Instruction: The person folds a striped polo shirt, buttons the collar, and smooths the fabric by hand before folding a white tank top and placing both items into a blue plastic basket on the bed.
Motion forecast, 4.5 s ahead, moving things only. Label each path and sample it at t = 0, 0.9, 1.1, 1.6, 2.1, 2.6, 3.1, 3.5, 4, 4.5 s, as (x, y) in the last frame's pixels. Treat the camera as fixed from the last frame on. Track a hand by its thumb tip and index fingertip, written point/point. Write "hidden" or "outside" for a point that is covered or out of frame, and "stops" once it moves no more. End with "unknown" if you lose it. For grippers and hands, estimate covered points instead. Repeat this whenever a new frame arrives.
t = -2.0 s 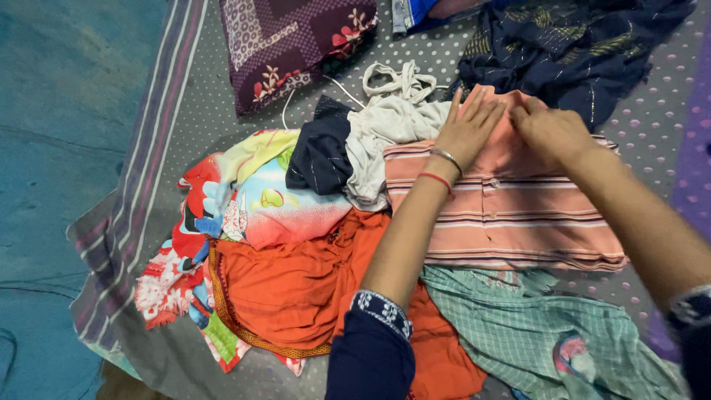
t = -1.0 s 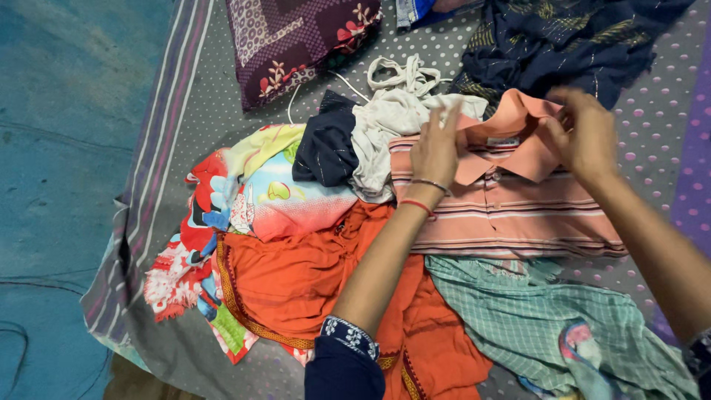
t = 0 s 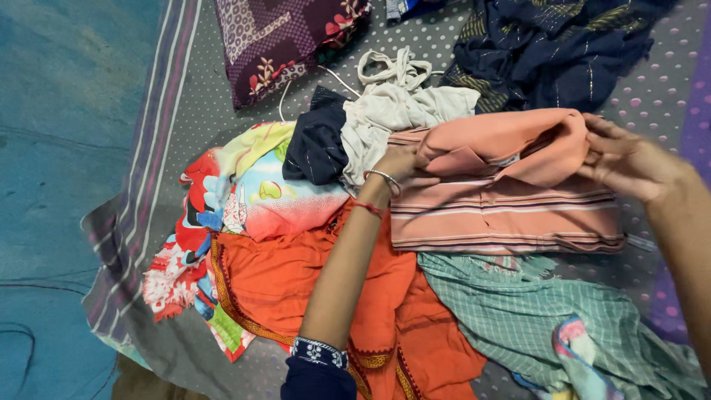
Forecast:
left hand: (428, 159)/(433, 151) (435, 132)/(437, 120) (420, 122)/(422, 112) (445, 138)/(446, 113) (463, 126)/(444, 105) (505, 86)/(506, 80) (530, 113)/(538, 95) (501, 88)/(501, 68) (438, 152)/(433, 125) (401, 203)/(390, 196)
right hand: (590, 132)/(575, 116) (494, 198)/(489, 185) (492, 208)/(485, 193) (517, 102)/(519, 94) (513, 162)/(548, 118) (520, 173)/(528, 141) (529, 170)/(545, 144) (537, 172)/(539, 150) (541, 176)/(543, 158) (594, 205)/(626, 188)

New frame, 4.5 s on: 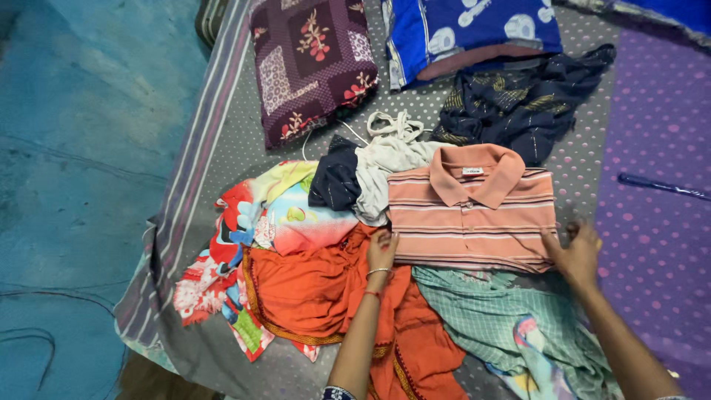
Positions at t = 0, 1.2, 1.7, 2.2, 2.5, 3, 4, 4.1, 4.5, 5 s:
peach striped polo shirt: (472, 213) (554, 296) (628, 317) outside outside outside outside outside outside outside
left hand: (399, 231)/(389, 225) (449, 278)/(455, 259) (469, 256)/(465, 210) (634, 291)/(656, 226) outside outside outside outside outside outside
right hand: (542, 233)/(563, 221) (668, 335)/(653, 308) outside outside outside outside outside outside outside outside

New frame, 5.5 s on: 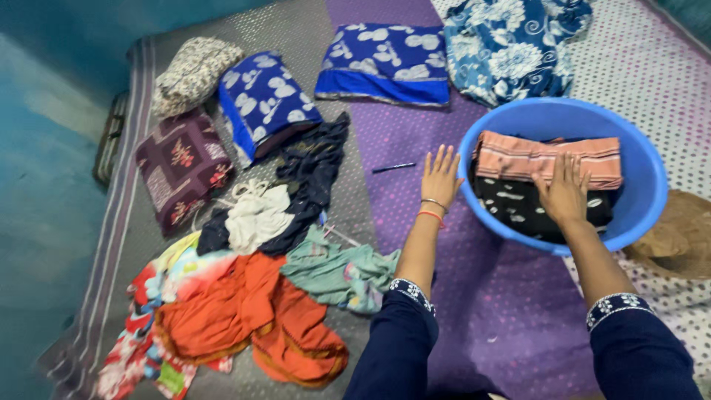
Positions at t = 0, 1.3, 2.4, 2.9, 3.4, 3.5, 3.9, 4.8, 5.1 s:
white tank top: (257, 216) (257, 216) (257, 216) (257, 216) (253, 209) (249, 207) (262, 214) (293, 200) (286, 179)
left hand: (464, 179)/(458, 153) (268, 245)/(247, 229) (201, 256)/(181, 246) (182, 245)/(180, 244) (206, 247)/(195, 239) (213, 247)/(195, 236) (223, 207)/(226, 200) (236, 180)/(232, 154) (196, 152)/(193, 141)
right hand: (533, 175)/(562, 152) (305, 222)/(317, 191) (224, 244)/(226, 225) (209, 253)/(210, 243) (215, 221)/(213, 237) (212, 219)/(207, 237) (201, 194)/(207, 186) (216, 153)/(220, 156) (274, 160)/(274, 141)

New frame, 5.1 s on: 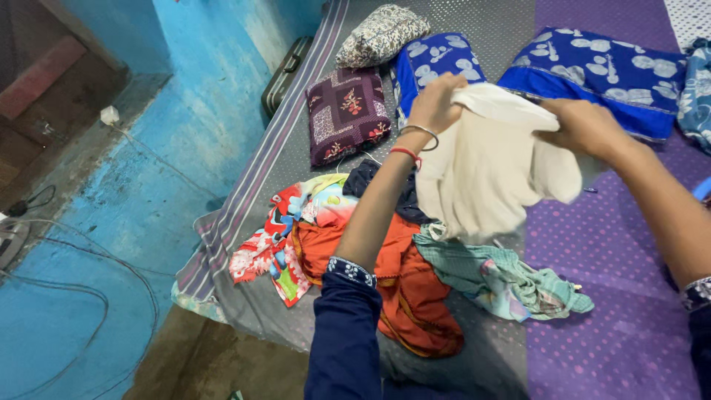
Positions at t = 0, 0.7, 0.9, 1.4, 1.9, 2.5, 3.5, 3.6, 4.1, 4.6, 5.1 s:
white tank top: (491, 161) (521, 125) (521, 122) (532, 134) (471, 154) (471, 136) (510, 127) (504, 127) (430, 145) (384, 102) (510, 206)
left hand: (461, 102)/(466, 90) (398, 70)/(401, 57) (423, 43)/(417, 25) (427, 68)/(416, 69) (512, 81)/(492, 78) (389, 82)/(371, 76) (383, 85)/(373, 78) (383, 88)/(373, 74) (312, 104)/(299, 98) (352, 145)/(341, 145) (572, 317)/(570, 312)
right hand: (536, 136)/(543, 115) (684, 59)/(697, 56) (681, 54)/(692, 50) (679, 90)/(686, 66) (505, 122)/(504, 119) (609, 110)/(614, 97) (652, 65)/(650, 51) (644, 66)/(642, 52) (516, 67)/(520, 44) (435, 49)/(441, 32) (586, 166)/(587, 145)

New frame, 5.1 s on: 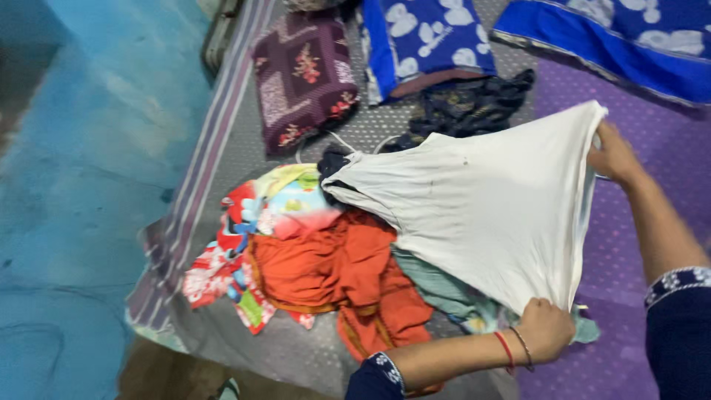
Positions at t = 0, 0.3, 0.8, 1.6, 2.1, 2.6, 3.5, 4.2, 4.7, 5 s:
white tank top: (489, 200) (532, 221) (522, 221) (522, 221) (522, 221) (522, 221) (522, 221) (518, 231) (512, 233) (513, 234)
left hand: (557, 336)/(555, 328) (632, 371)/(626, 362) (618, 382)/(614, 378) (510, 258)/(510, 235) (507, 257)/(512, 235) (509, 257)/(513, 235) (509, 254)/(513, 233) (567, 197)/(567, 173) stops
right hand: (579, 148)/(582, 120) (634, 184)/(643, 159) (564, 220)/(573, 198) (530, 249)/(546, 229) (534, 253)/(547, 231) (593, 256)/(614, 244) (582, 210)/(598, 193) (615, 180)/(612, 175) (629, 185)/(627, 178) (646, 175)/(650, 173)

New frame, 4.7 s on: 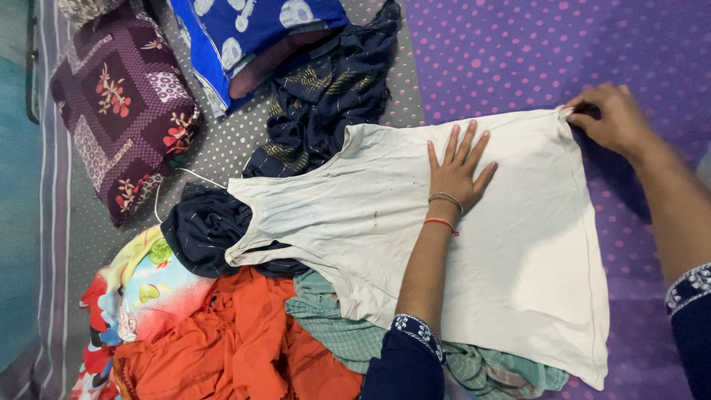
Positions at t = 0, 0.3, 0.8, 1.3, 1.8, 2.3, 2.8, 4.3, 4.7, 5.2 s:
white tank top: (447, 228) (448, 228) (439, 231) (439, 231) (439, 231) (439, 231) (439, 231) (436, 226) (428, 217) (433, 212)
left hand: (495, 166)/(488, 132) (494, 166)/(487, 133) (481, 170)/(479, 135) (445, 208)/(442, 176) (429, 257)/(419, 225) (429, 268)/(422, 239) (429, 274)/(422, 244) (357, 289)/(358, 281) (371, 252)/(371, 237) (407, 272)/(397, 242)
right hand: (579, 116)/(575, 105) (599, 94)/(603, 90) (497, 158)/(502, 129) (473, 194)/(487, 160) (512, 224)/(541, 196) (511, 262)/(530, 228) (529, 277)/(552, 245) (608, 291)/(606, 288) (584, 256)/(596, 246) (454, 271)/(460, 235)

